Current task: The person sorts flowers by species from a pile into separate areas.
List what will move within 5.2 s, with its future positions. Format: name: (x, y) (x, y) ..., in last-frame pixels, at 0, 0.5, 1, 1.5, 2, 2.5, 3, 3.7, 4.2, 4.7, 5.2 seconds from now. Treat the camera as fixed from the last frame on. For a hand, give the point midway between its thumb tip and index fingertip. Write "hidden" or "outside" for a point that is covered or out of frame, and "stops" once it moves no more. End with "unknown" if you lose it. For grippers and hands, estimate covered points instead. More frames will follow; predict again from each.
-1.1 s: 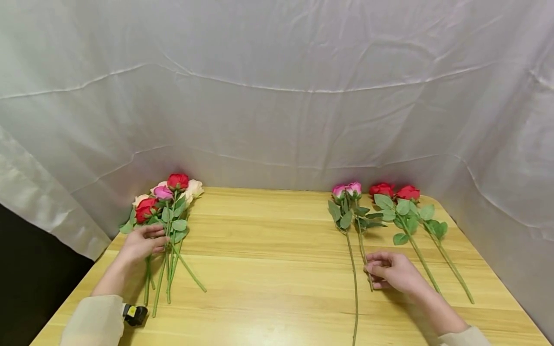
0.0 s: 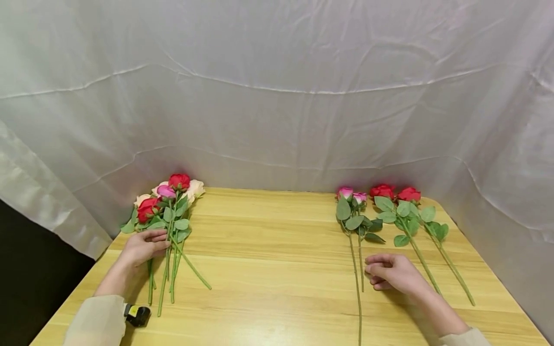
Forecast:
pink rose with bare stem: (171, 221) (170, 219) (177, 207) (216, 201) (276, 202) (307, 203) (306, 205) (334, 201) (348, 217) (351, 228) (342, 235)
left hand: (169, 236) (169, 234) (186, 225) (224, 222) (280, 225) (309, 226) (309, 227) (268, 214) (215, 215) (182, 228) (172, 233)
right hand: (368, 265) (370, 260) (372, 239) (349, 232) (316, 240) (306, 252) (308, 252) (332, 244) (350, 251) (356, 259) (354, 263)

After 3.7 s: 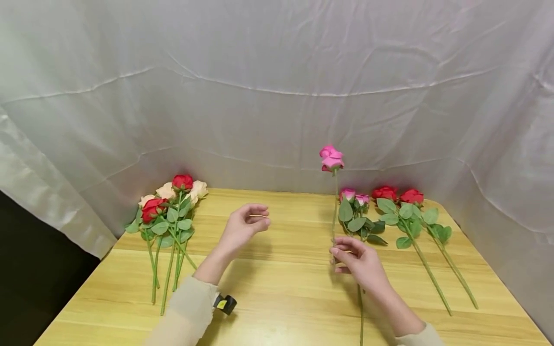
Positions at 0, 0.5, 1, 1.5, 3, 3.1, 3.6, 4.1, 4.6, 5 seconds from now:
pink rose with bare stem: (335, 202) (349, 218) (352, 229) (344, 236) stops
wide-bloom red rose: (177, 241) (177, 241) (177, 241) (177, 241) (177, 240) (177, 239) (179, 233) (192, 224) (237, 226) (272, 228)
left hand: (270, 215) (218, 216) (185, 228) (175, 233) (173, 229) (172, 228) (175, 223) (191, 214) (234, 212) (271, 215)
right hand: (334, 245) (352, 252) (358, 260) (355, 264) (355, 267) (355, 267) (358, 258) (360, 242) (339, 240) (322, 245)

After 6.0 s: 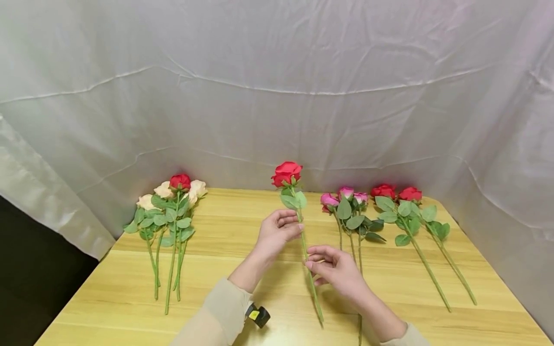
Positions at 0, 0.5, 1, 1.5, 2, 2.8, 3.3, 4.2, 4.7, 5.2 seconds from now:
wide-bloom red rose: (302, 233) (305, 231) (331, 224) (368, 224) (404, 231) (424, 231) (418, 233) stops
leafy long-stemmed red rose: (176, 231) (176, 231) (176, 231) (176, 231) (176, 231) (176, 231) (177, 230) (176, 228) (179, 222) (205, 218)
left hand: (302, 220) (304, 217) (286, 214) (243, 211) (201, 213) (177, 222) (179, 226) (178, 226) (181, 219) (205, 215)
right hand: (308, 257) (312, 255) (335, 247) (371, 245) (404, 250) (430, 248) (428, 246) (429, 245) (429, 233) (406, 223)

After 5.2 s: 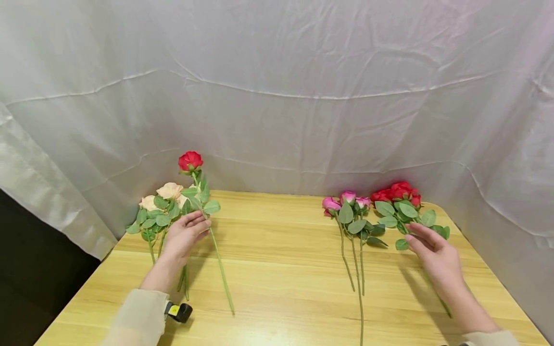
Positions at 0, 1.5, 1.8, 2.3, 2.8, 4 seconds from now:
leafy long-stemmed red rose: (209, 220) (300, 224) (301, 226) (303, 226) (313, 225) (407, 222)
left hand: (208, 217) (300, 221) (302, 222) (303, 222) (301, 222) (208, 219)
right hand: (408, 228) (313, 257) (311, 260) (314, 262) (324, 261) (411, 256)

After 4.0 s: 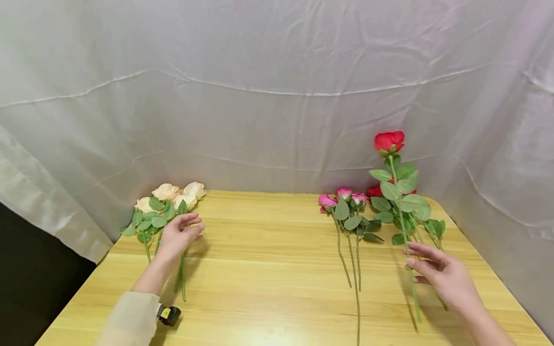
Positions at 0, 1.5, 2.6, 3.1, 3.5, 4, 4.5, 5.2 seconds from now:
leafy long-stemmed red rose: (402, 217) (444, 233) (443, 232) (442, 242) stops
cream rose with leaves: (182, 235) (182, 235) (179, 236) (177, 236) (179, 231) (203, 221) (248, 211) (296, 219)
left hand: (203, 219) (180, 231) (180, 233) (178, 232) (181, 228) (205, 213) (249, 206) (298, 215)
right hand: (406, 251) (461, 260) (463, 262) (463, 261) (452, 248) (402, 231) (353, 228) (306, 252)

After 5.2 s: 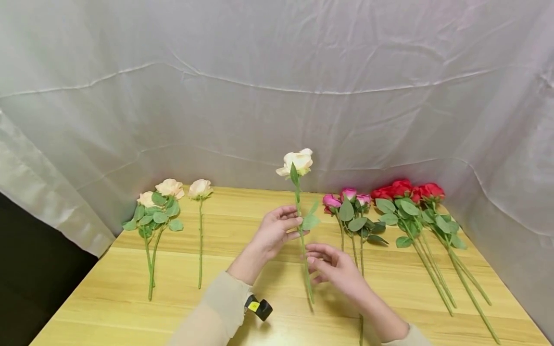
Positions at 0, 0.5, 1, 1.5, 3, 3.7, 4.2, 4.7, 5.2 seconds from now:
cream rose with leaves: (300, 219) (306, 230) (307, 232) (321, 227) (314, 239) stops
cream rose with bare stem: (201, 229) (201, 229) (201, 229) (201, 229) (201, 229) (201, 229) (199, 229) (204, 228) (228, 223)
left hand: (302, 215) (307, 221) (308, 223) (299, 216) (207, 213) (203, 224) (202, 229) (207, 223) (229, 217)
right hand: (309, 253) (308, 257) (308, 257) (323, 250) (326, 254) (315, 238) (292, 236) (272, 240) (262, 249)

